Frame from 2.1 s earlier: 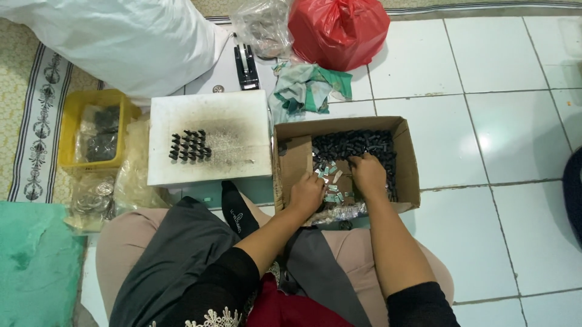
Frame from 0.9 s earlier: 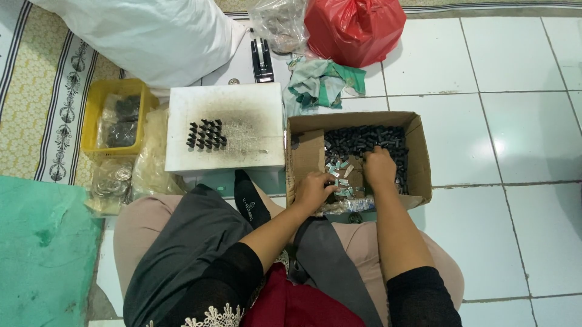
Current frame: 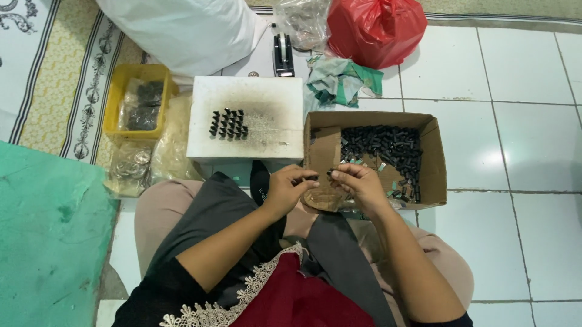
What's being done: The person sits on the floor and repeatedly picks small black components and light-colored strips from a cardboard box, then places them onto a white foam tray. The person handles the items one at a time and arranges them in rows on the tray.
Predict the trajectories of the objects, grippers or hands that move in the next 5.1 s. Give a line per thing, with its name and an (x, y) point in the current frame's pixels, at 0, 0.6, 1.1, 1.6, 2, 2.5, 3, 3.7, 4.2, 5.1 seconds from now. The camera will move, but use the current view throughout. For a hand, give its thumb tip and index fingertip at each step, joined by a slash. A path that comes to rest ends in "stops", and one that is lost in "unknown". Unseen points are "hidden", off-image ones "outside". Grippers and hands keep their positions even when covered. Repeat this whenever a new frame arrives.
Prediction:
small black plastic component: (312, 178) (289, 174) (281, 177) (278, 176) (279, 178) (281, 176) (283, 176) (276, 167) (260, 137) (257, 136)
small light metal strip: (330, 173) (306, 173) hidden hidden hidden hidden hidden hidden hidden hidden
left hand: (318, 182)/(316, 173) (304, 180)/(301, 169) (303, 180)/(301, 172) (302, 177)/(301, 170) (301, 177)/(300, 171) (304, 175)/(303, 168) (301, 177)/(303, 169) (294, 169)/(294, 158) (301, 175)/(300, 170) (303, 173)/(299, 180)
right hand: (331, 174)/(331, 172) (305, 174)/(307, 173) (301, 178)/(306, 175) (301, 176)/(308, 171) (303, 176)/(309, 173) (305, 176)/(310, 171) (304, 174)/(309, 171) (296, 168)/(299, 159) (285, 137)/(286, 131) (285, 139)/(281, 132)

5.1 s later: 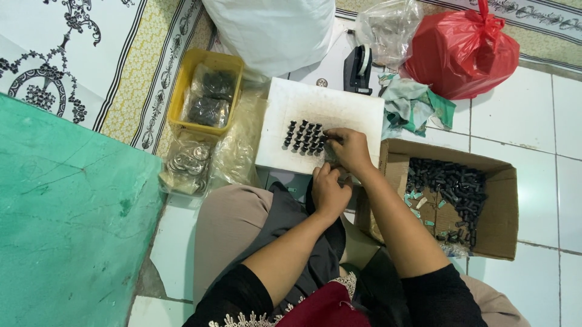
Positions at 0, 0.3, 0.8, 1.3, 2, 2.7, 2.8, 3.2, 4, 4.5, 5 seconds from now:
small black plastic component: (324, 138) (325, 139) (324, 139) (317, 155) stops
small black plastic component: hidden hidden hidden hidden hidden hidden hidden (396, 198) (347, 222) (353, 216) (351, 215)
small light metal strip: hidden hidden hidden hidden hidden hidden hidden (403, 195) (353, 220) (362, 213) hidden
left hand: (347, 181)/(342, 188) (348, 180)/(342, 187) (349, 180)/(346, 183) (346, 180)/(349, 175) (379, 214)/(384, 212) (382, 195)/(383, 193) (383, 195)/(383, 193) (395, 202)/(396, 197) (350, 227)/(348, 220) (351, 220)/(350, 211) (349, 217)/(347, 208)
right hand: (331, 141)/(328, 132) (331, 142)/(328, 132) (333, 140)/(328, 133) (401, 163)/(399, 157) (413, 204)/(412, 195) (404, 201)/(402, 194) (406, 200)/(404, 194) (405, 196)/(402, 193) (352, 223)/(355, 218) (368, 213)/(366, 210) (359, 212)/(360, 211)

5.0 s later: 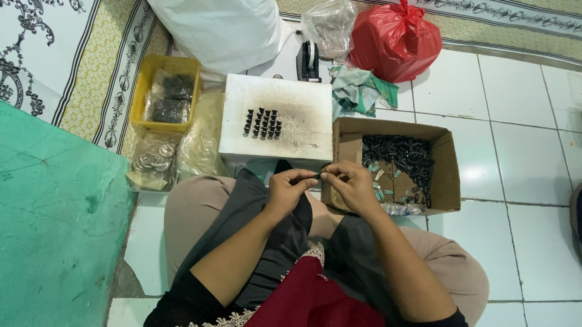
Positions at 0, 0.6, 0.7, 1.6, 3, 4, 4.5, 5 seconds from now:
small black plastic component: (317, 176) (315, 176) (315, 175) (300, 159) (274, 112) (292, 124) stops
left hand: (317, 180)/(315, 173) (317, 180)/(316, 173) (317, 179)/(317, 172) (301, 164)/(302, 155) (304, 161)/(303, 160) (343, 201)/(346, 190) (357, 183)/(358, 185) (359, 170)/(357, 173)
right hand: (323, 170)/(324, 170) (322, 177)/(324, 171) (322, 177)/(324, 169) (304, 163)/(306, 158) (291, 119)/(288, 115) (398, 181)/(398, 173) (386, 176)/(385, 173) (378, 173)/(380, 170)

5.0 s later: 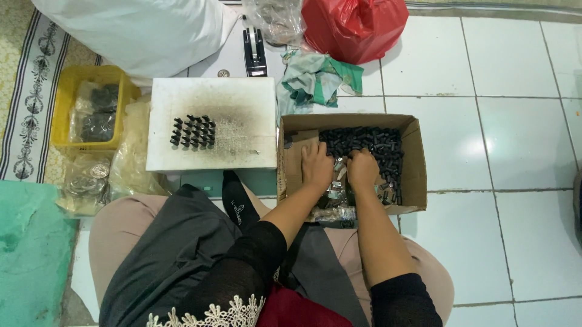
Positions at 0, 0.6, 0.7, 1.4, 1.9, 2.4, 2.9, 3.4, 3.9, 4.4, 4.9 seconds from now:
small black plastic component: hidden hidden hidden (319, 167) (247, 186) (257, 183) (271, 178) (267, 178) (267, 179) (271, 176) (272, 175)
small light metal strip: hidden hidden hidden (344, 160) (290, 170) (276, 173) hidden hidden hidden hidden hidden
left hand: (327, 160)/(326, 163) (338, 167)/(332, 162) (340, 166)/(336, 165) (320, 174)/(315, 163) (257, 182)/(261, 173) (271, 180)/(272, 165) (282, 170)/(281, 170) stops
right hand: (351, 160)/(353, 157) (352, 160)/(350, 158) (351, 161)/(350, 158) (348, 160)/(349, 155) (291, 175)/(293, 169) (275, 175)/(276, 168) (284, 172)/(286, 168) (280, 170)/(282, 168) (280, 173)/(285, 171) (286, 173)/(289, 165) (285, 174)/(288, 168)

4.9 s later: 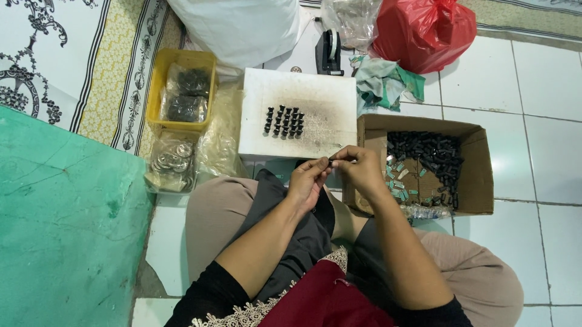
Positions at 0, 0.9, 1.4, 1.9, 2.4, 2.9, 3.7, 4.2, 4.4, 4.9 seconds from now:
small black plastic component: (329, 163) (324, 153) (317, 126) (295, 107) (294, 106) (307, 120) stops
left hand: (326, 158)/(327, 162) (318, 149)/(320, 153) (326, 155)/(323, 155) (328, 159)/(326, 156) (327, 159)/(326, 156) (328, 161)/(328, 157) (357, 205)/(362, 199) (381, 181)/(381, 176) (377, 176)/(378, 173) (397, 175)/(401, 168)
right hand: (329, 166)/(333, 160) (321, 157)/(326, 147) (323, 132)/(328, 127) (304, 115)/(304, 109) (305, 115)/(304, 110) (341, 132)/(340, 124) (409, 186)/(408, 177) (403, 188)/(399, 171) (405, 186)/(400, 170) (404, 171)/(403, 169)

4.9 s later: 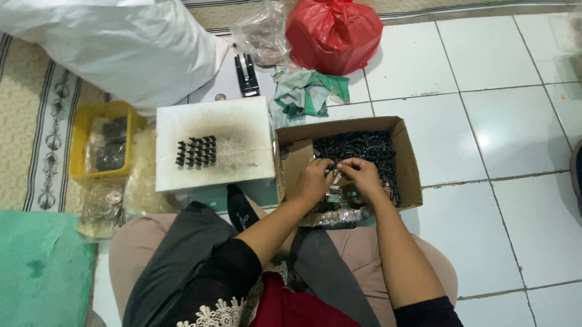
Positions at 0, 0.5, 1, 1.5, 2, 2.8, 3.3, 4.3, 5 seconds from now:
small black plastic component: (330, 168) (284, 199) (238, 203) (235, 204) (230, 191) (228, 158) (225, 155) (219, 160) (219, 160)
small light metal strip: (338, 165) (299, 189) hidden hidden hidden hidden hidden hidden hidden
left hand: (330, 171)/(332, 164) (291, 198)/(291, 191) (258, 200)/(257, 191) (258, 198)/(257, 192) (254, 187)/(253, 180) (261, 180)/(260, 178) (261, 181)/(261, 178) (255, 189)/(260, 181) (296, 208)/(302, 202)
right hand: (338, 167)/(339, 165) (297, 189)/(300, 191) (261, 190)/(263, 189) (259, 193)/(261, 191) (255, 182)/(260, 177) (249, 156)/(250, 151) (248, 153)/(247, 149) (284, 159)/(279, 150) (363, 181)/(362, 172)

